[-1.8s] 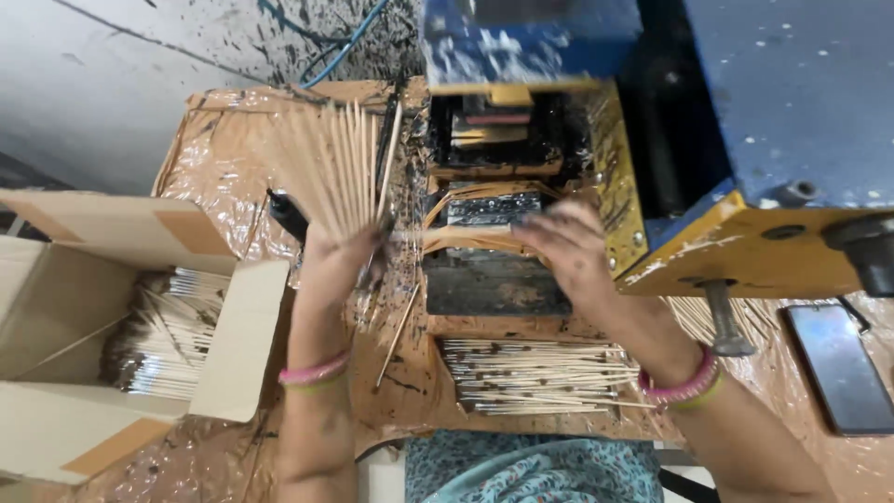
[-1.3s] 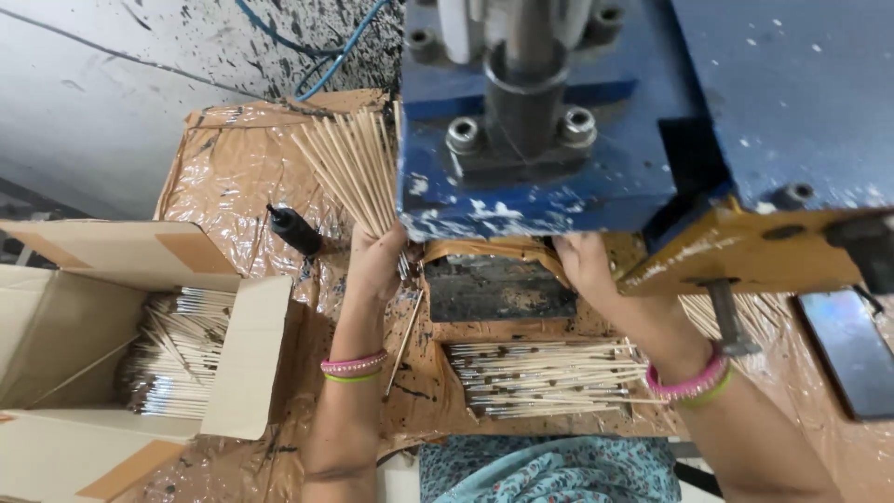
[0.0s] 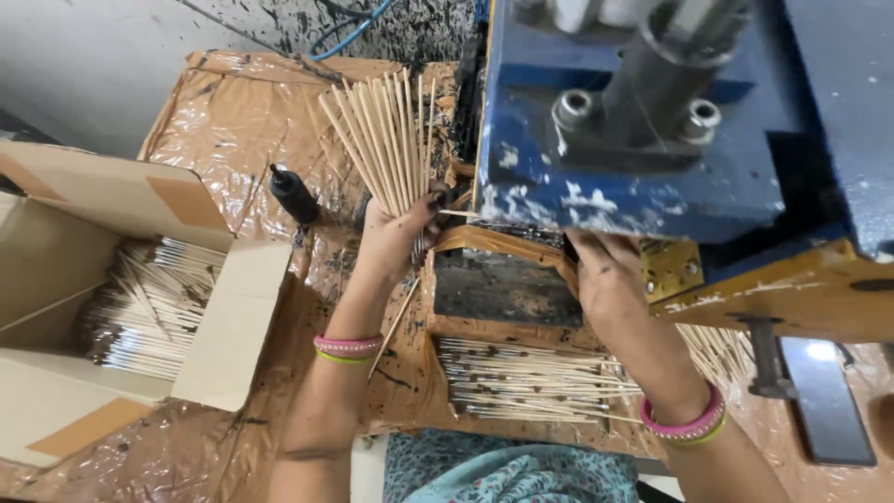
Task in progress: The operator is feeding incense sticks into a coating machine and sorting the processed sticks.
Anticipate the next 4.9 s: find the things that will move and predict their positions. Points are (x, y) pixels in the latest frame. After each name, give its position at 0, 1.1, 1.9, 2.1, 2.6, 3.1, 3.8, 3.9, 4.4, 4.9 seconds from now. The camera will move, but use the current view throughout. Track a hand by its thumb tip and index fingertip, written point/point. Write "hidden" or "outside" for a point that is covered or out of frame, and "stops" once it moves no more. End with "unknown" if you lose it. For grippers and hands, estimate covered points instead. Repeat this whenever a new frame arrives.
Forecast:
bundle of wooden sticks: (388, 154) (400, 234) (429, 164) (355, 263) (425, 289) (386, 153) (350, 274) (412, 299) (342, 133) (367, 162)
single wooden stick: hidden (521, 302) (543, 225) (647, 244) hidden hidden hidden hidden hidden hidden
single wooden stick: hidden hidden hidden hidden (525, 316) (472, 210) hidden hidden hidden hidden
left hand: (431, 202)/(438, 191) (430, 284)/(436, 271) (453, 219)/(459, 215) (381, 298)/(380, 284) (442, 334)/(441, 322) (428, 199)/(439, 191) (381, 310)/(384, 300) (414, 323)/(414, 316) (392, 185)/(398, 186) (411, 210)/(414, 211)
right hand: (582, 250)/(570, 240) (601, 318)/(595, 301) (622, 261)/(611, 244) (739, 317)/(742, 307) (578, 327)/(567, 310) (584, 259)/(574, 237) (737, 374)/(739, 373) (669, 374)/(674, 355) (550, 220)/(521, 204) (571, 248)/(564, 237)

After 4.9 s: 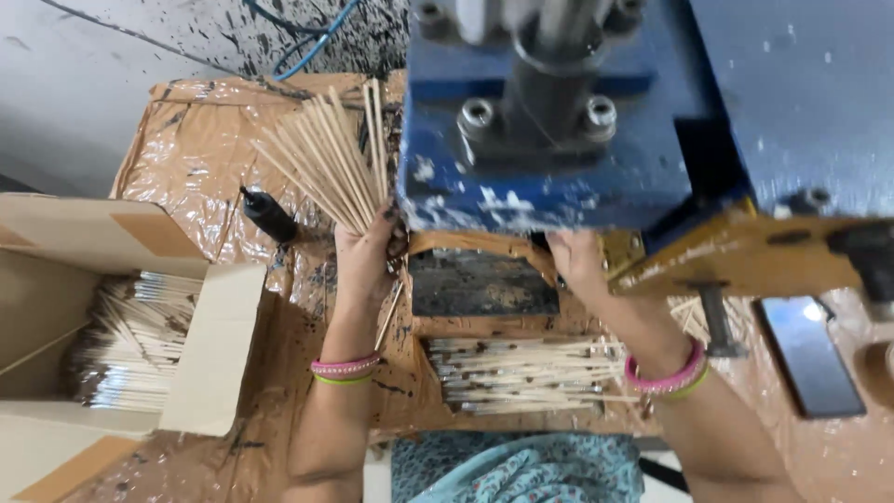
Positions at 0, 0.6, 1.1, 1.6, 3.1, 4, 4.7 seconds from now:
bundle of wooden sticks: (338, 168) (489, 334) (356, 158) (327, 181) (308, 251) (357, 129) (315, 242)
single wooden stick: hidden (543, 351) (476, 210) (481, 219) hidden hidden hidden
single wooden stick: hidden hidden hidden hidden hidden (468, 197) (582, 260)
left hand: (388, 213)/(391, 214) (443, 359)/(458, 347) (407, 204)/(415, 193) (387, 221)/(385, 209) (359, 258)/(361, 252) (398, 183)/(405, 176) (358, 274)/(358, 262)
right hand: (552, 238)/(544, 227) (583, 358)/(575, 325) (559, 229)/(540, 210) (585, 247)/(581, 236) (681, 321)/(687, 315) (555, 216)/(527, 194) (654, 294)/(652, 271)

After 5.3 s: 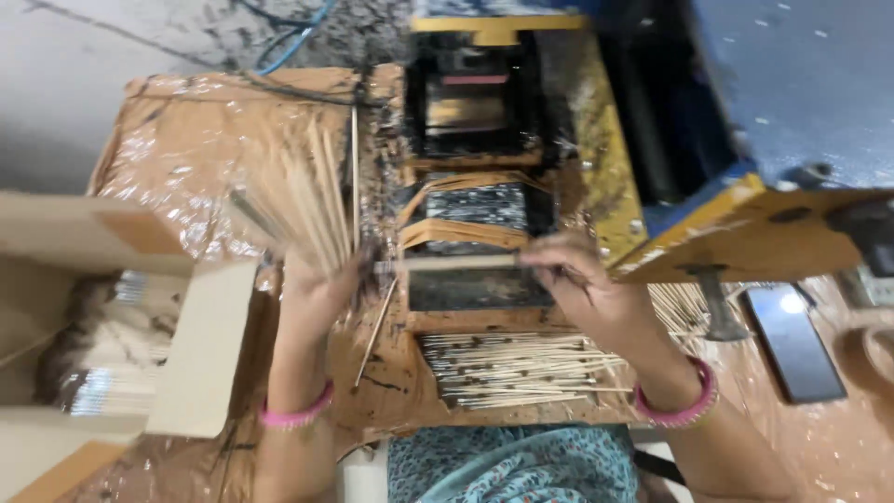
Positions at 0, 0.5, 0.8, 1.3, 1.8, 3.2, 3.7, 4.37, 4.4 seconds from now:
bundle of wooden sticks: (304, 207) (345, 147) (323, 169) (457, 315) (326, 150) (378, 229) (312, 180) (321, 149) (320, 151)
single wooden stick: (458, 261) (428, 203) (465, 216) hidden hidden hidden hidden hidden hidden
single wooden stick: hidden hidden hidden (527, 329) (446, 203) hidden hidden hidden hidden
single wooden stick: hidden hidden hidden hidden hidden (466, 245) (434, 235) (453, 200) (452, 200)
left hand: (363, 251)/(368, 246) (385, 190)/(392, 190) (367, 220)/(372, 207) (436, 337)/(435, 314) (381, 192)/(390, 182) (387, 273)/(391, 256) (370, 224)/(374, 216) (380, 195)/(386, 178) (379, 195)/(386, 179)
right hand: (545, 266)/(534, 255) (537, 223)/(520, 203) (558, 233)/(545, 218) (580, 324)/(572, 310) (527, 217)/(501, 197) (508, 250)/(502, 222) (552, 247)/(539, 229) (534, 225)/(515, 189) (534, 226)/(515, 189)

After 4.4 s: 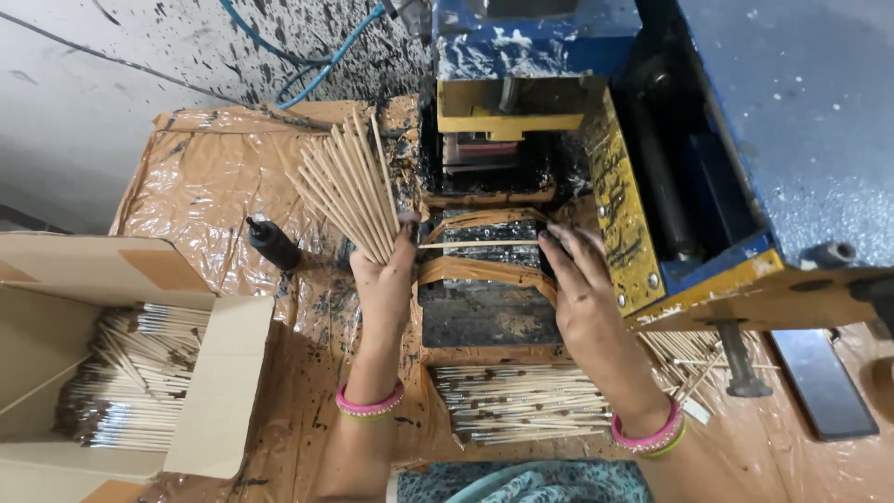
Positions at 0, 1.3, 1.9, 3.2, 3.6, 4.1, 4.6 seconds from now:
bundle of wooden sticks: (352, 191) (239, 347) (365, 198) (398, 309) (358, 182) (352, 228) (377, 427)
single wooden stick: hidden hidden hidden (518, 336) (470, 236) hidden hidden
left hand: (407, 235)/(414, 219) (336, 348)/(340, 350) (418, 239)/(424, 243) (415, 354)/(426, 338) (400, 233)/(400, 239) (393, 263)/(397, 255) (390, 391)/(394, 379)
right hand: (561, 273)/(543, 236) (688, 319)/(693, 303) (557, 276)/(548, 261) (581, 346)/(576, 327) (552, 254)/(533, 242) (585, 269)/(587, 253) (579, 366)/(577, 326)

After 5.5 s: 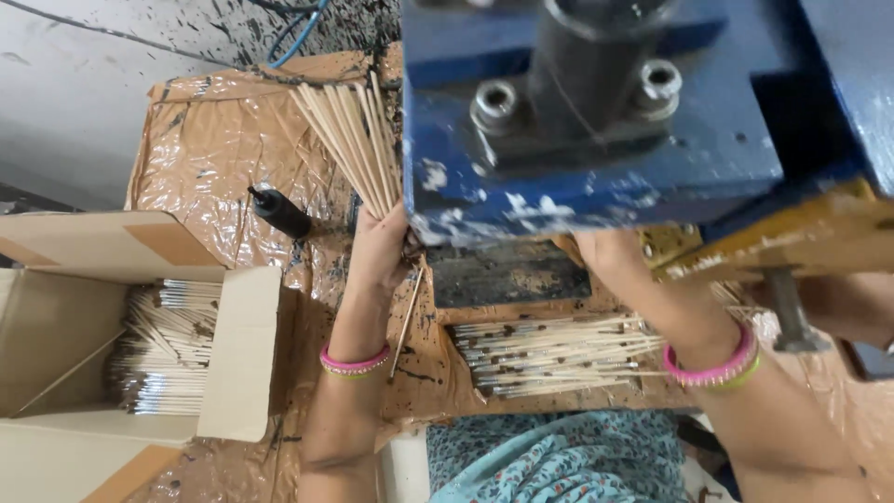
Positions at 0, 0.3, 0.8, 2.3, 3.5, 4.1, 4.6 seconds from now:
bundle of wooden sticks: (356, 151) (307, 261) (433, 299) (455, 306) (275, 331) (307, 152) (345, 143)
single wooden stick: (547, 259) (577, 229) hidden hidden hidden hidden hidden
left hand: (410, 199)/(416, 196) (347, 298)/(355, 309) (432, 336)/(428, 329) (452, 343)/(459, 324) (331, 334)/(331, 322) (373, 208)/(373, 199) (408, 198)/(406, 198)
right hand: (582, 224)/(578, 204) (677, 280)/(675, 271) (599, 324)/(593, 302) (596, 328)/(592, 312) (729, 322)/(749, 292) (545, 206)/(517, 191) (573, 213)/(573, 199)

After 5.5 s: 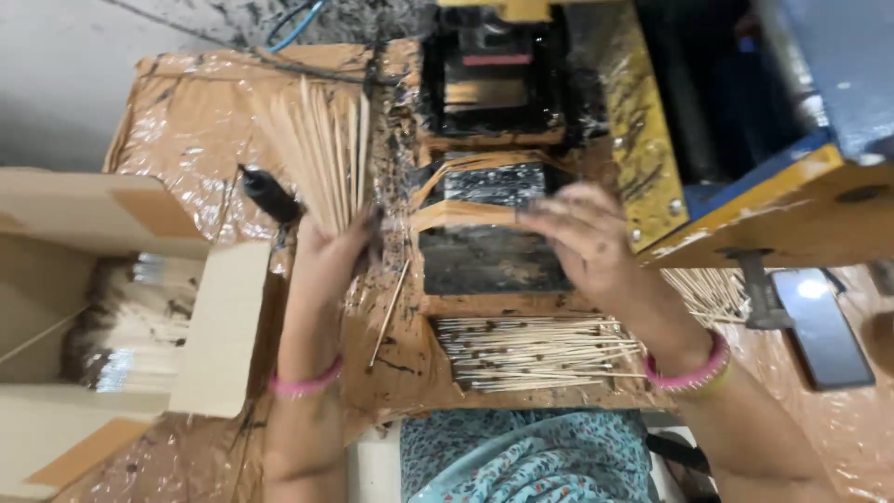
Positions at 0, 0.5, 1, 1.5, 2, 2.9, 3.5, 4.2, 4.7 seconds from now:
bundle of wooden sticks: (324, 165) (367, 129) (256, 298) (327, 157) (361, 137) (389, 197) (344, 137) (464, 312) (334, 114)
single wooden stick: (458, 217) (448, 192) hidden hidden hidden hidden hidden hidden hidden
single wooden stick: hidden hidden hidden (469, 220) (443, 197) hidden hidden hidden hidden
single wooden stick: hidden hidden hidden hidden hidden (491, 257) (429, 194) hidden hidden
single wooden stick: hidden hidden hidden hidden hidden hidden hidden (511, 304) (456, 179)
left hand: (371, 222)/(374, 225) (417, 181)/(414, 197) (336, 297)/(340, 297) (377, 215)/(378, 220) (402, 190)/(406, 198) (407, 257)/(418, 259) (396, 183)/(393, 201) (427, 328)/(430, 312) (384, 181)/(385, 195)
right hand: (543, 233)/(528, 216) (572, 221)/(569, 219) (696, 286)/(704, 270) (554, 233)/(537, 216) (566, 220)/(562, 212) (570, 267)/(559, 249) (554, 221)/(548, 208) (580, 313)/(574, 297) (541, 186)/(519, 168)

